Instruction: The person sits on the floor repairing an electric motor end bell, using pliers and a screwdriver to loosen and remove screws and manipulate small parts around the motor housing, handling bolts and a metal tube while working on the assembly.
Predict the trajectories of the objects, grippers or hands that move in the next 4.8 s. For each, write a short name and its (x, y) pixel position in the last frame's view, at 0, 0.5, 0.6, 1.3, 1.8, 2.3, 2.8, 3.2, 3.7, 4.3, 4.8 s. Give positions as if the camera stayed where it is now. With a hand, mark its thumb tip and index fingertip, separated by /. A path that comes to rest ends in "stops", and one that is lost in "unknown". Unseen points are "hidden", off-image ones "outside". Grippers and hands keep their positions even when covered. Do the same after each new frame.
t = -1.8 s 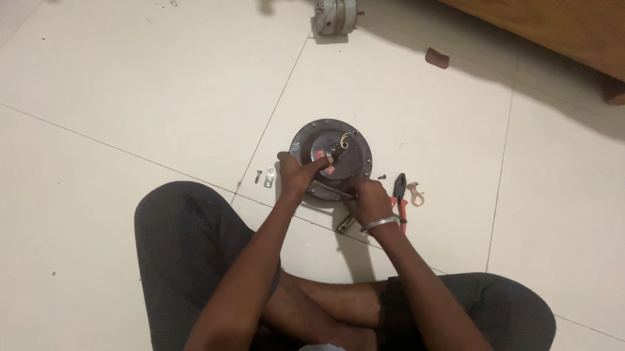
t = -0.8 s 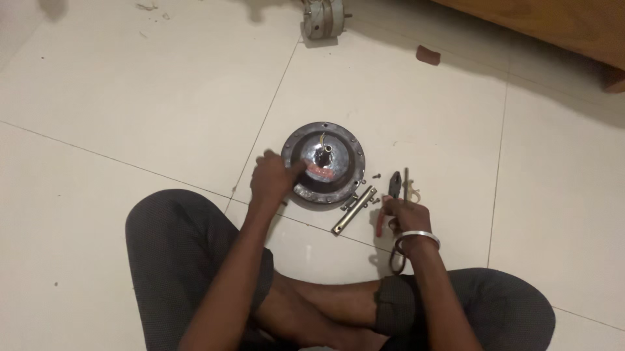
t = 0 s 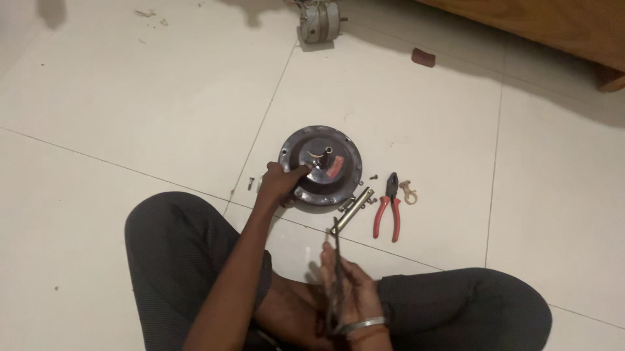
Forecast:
round dark motor housing: (320, 166) (321, 166) (322, 166) (325, 167) (325, 168) (327, 167) (329, 167) (331, 167) (337, 168) (339, 172) (343, 174)
black loop-handled screwdriver: (338, 273) (330, 276) (336, 271) (398, 204) (381, 196) (380, 193) (381, 190) (367, 182) (382, 193) (387, 191) (392, 197)
left hand: (307, 168)/(283, 176) (311, 164)/(286, 171) (312, 165)/(288, 170) (315, 165)/(288, 172) (316, 167)/(288, 175) (318, 166)/(289, 173) (321, 166)/(292, 175) (323, 165)/(293, 173) (333, 167)/(299, 173) (335, 175)/(302, 181) (340, 175)/(303, 179)
right hand: (345, 260)/(329, 248) (337, 284)/(331, 262) (336, 297)/(338, 257) (397, 200)/(404, 192) (387, 185)/(397, 177) (382, 183)/(390, 177) (386, 176)/(396, 170) (378, 147)/(383, 161) (413, 176)/(402, 192) (429, 167)/(411, 177) (437, 176)/(426, 194)

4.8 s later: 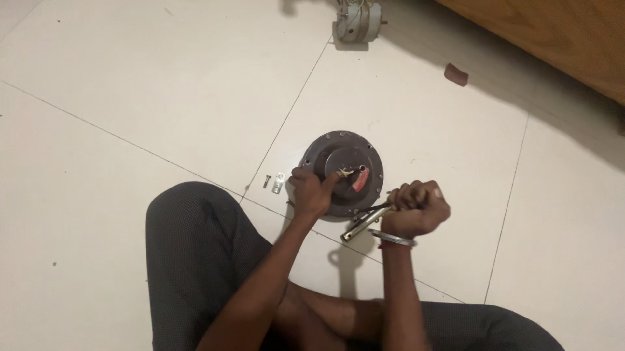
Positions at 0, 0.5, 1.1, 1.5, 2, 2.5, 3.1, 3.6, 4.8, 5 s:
black loop-handled screwdriver: (389, 205) (391, 199) (396, 202) (396, 202) (391, 200) (391, 199) (388, 198) (387, 206) (369, 205) (366, 204)
left hand: (339, 174)/(302, 173) (330, 167)/(295, 169) (336, 168)/(301, 171) (339, 168)/(302, 171) (335, 169)/(298, 172) (334, 166)/(303, 170) (335, 167)/(298, 170) (335, 167)/(299, 169) (337, 169)/(324, 161) (331, 171)/(298, 172)
right hand: (437, 191)/(423, 207) (446, 185)/(431, 197) (450, 193)/(435, 209) (449, 189)/(432, 205) (438, 188)/(421, 200) (438, 184)/(424, 199) (431, 181)/(420, 199) (435, 197)/(422, 213) (351, 199)/(351, 209) (381, 198)/(375, 213)

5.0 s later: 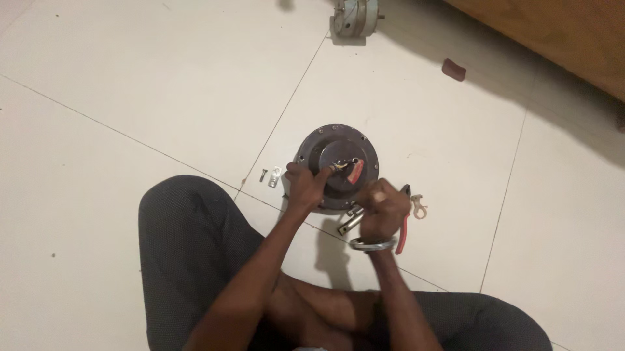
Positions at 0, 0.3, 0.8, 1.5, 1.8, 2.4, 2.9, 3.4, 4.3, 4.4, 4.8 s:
round dark motor housing: (337, 167) (336, 165) (333, 164) (343, 169) (345, 169) (344, 166) (342, 167) (345, 167) stops
black loop-handled screwdriver: (365, 200) (393, 192) (389, 201) (391, 213) (393, 216) (388, 204) (392, 214) (394, 209) (385, 208) (390, 207) (399, 204)
left hand: (331, 166)/(298, 168) (329, 165)/(299, 171) (338, 177)/(299, 167) (349, 183)/(307, 168) (351, 184)/(311, 167) (350, 178)/(304, 162) (348, 179)/(301, 164) (350, 180)/(304, 165) (351, 178)/(309, 162) stops
right hand: (381, 194)/(374, 208) (432, 178)/(416, 190) (396, 201)/(394, 213) (398, 219)/(393, 222) (401, 226)/(389, 221) (398, 207)/(408, 219) (400, 216)/(403, 221) (401, 213)/(405, 215) (401, 215)/(405, 217) (397, 212)/(409, 208) (410, 209)/(417, 221)

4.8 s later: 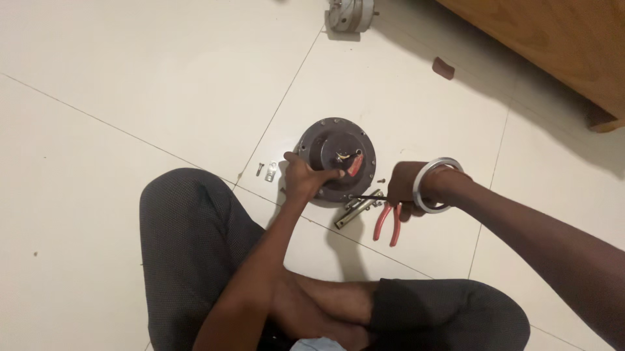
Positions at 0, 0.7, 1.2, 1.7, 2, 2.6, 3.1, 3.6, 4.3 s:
round dark motor housing: (336, 160) (338, 160) (337, 159) (337, 158) (339, 159) (337, 158) (332, 158) (328, 156) (315, 154)
black loop-handled screwdriver: (384, 198) (378, 189) (391, 192) (392, 187) (396, 189) (398, 175) (399, 180) (398, 182) (337, 186)
left hand: (342, 171)/(299, 154) (344, 171)/(302, 157) (343, 172)/(303, 157) (342, 170)/(300, 155) (343, 171)/(302, 157) (343, 170)/(299, 157) (337, 170)/(294, 157) (331, 166)/(288, 156) (317, 165)/(278, 156)
right hand: (395, 203)/(401, 214) (396, 198)/(400, 197) (387, 204)/(389, 199) (389, 197)/(395, 206) (390, 200)/(395, 208) (378, 189)/(375, 192) (379, 194)/(382, 199) (367, 191)/(368, 194) (331, 192)/(340, 198)

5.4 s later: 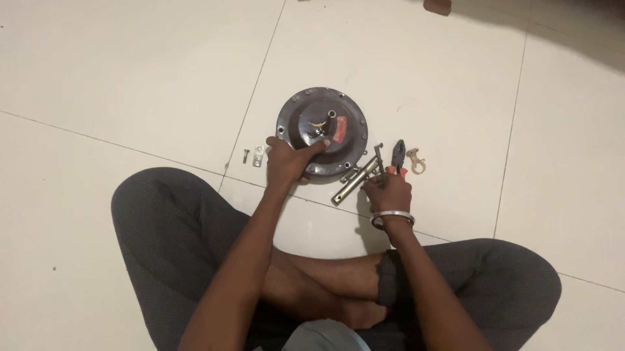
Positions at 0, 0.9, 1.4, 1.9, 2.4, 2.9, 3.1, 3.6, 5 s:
black loop-handled screwdriver: (382, 170) (337, 135) (345, 167) (369, 147) (383, 148) (391, 150) (389, 151) (386, 153) (381, 154)
left hand: (327, 141)/(283, 145) (333, 171)/(339, 175) (334, 159)/(353, 172) (305, 107)/(307, 154) (294, 134)/(276, 139) (294, 145)/(279, 152) (278, 122)/(280, 147) (279, 151)/(278, 160) (318, 151)/(310, 154)
right hand: (367, 184)/(370, 182) (324, 139)/(321, 140) (355, 162)/(356, 141) (359, 146)/(369, 138) (373, 145)/(407, 126) (385, 148)/(418, 124) (384, 148)/(418, 126) (381, 148)/(413, 133) (388, 118)/(390, 143)

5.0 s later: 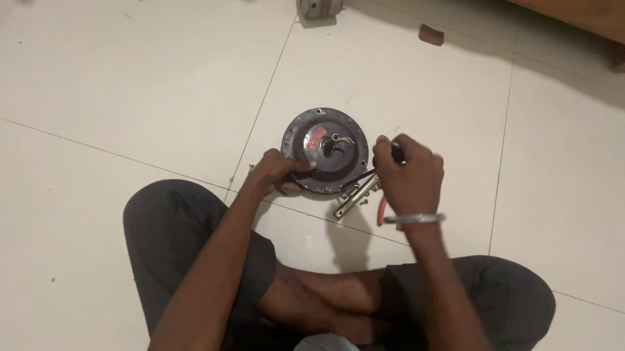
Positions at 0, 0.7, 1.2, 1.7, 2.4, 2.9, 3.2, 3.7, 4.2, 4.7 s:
round dark motor housing: (325, 150) (329, 152) (327, 153) (334, 154) (336, 154) stops
black loop-handled screwdriver: (375, 171) (388, 176) (388, 176) (373, 188) (381, 186) (394, 195) (390, 194) (391, 194) (391, 193) (390, 188)
left hand: (312, 166)/(304, 169) (316, 154)/(307, 169) (319, 159)/(310, 171) (327, 161)/(318, 162) (329, 160)/(318, 166) (329, 159)/(312, 161) (331, 161)/(305, 153) (334, 159)/(307, 152) (335, 160)/(306, 152) (337, 165)/(307, 152)
right hand: (382, 136)/(384, 160) (392, 169)/(397, 185) (395, 165)/(394, 181) (375, 187)/(390, 176) (385, 177)/(396, 182) (393, 190)/(397, 202) (386, 190)/(402, 204) (391, 191)/(400, 204) (390, 192)/(403, 204) (392, 182)/(392, 192)

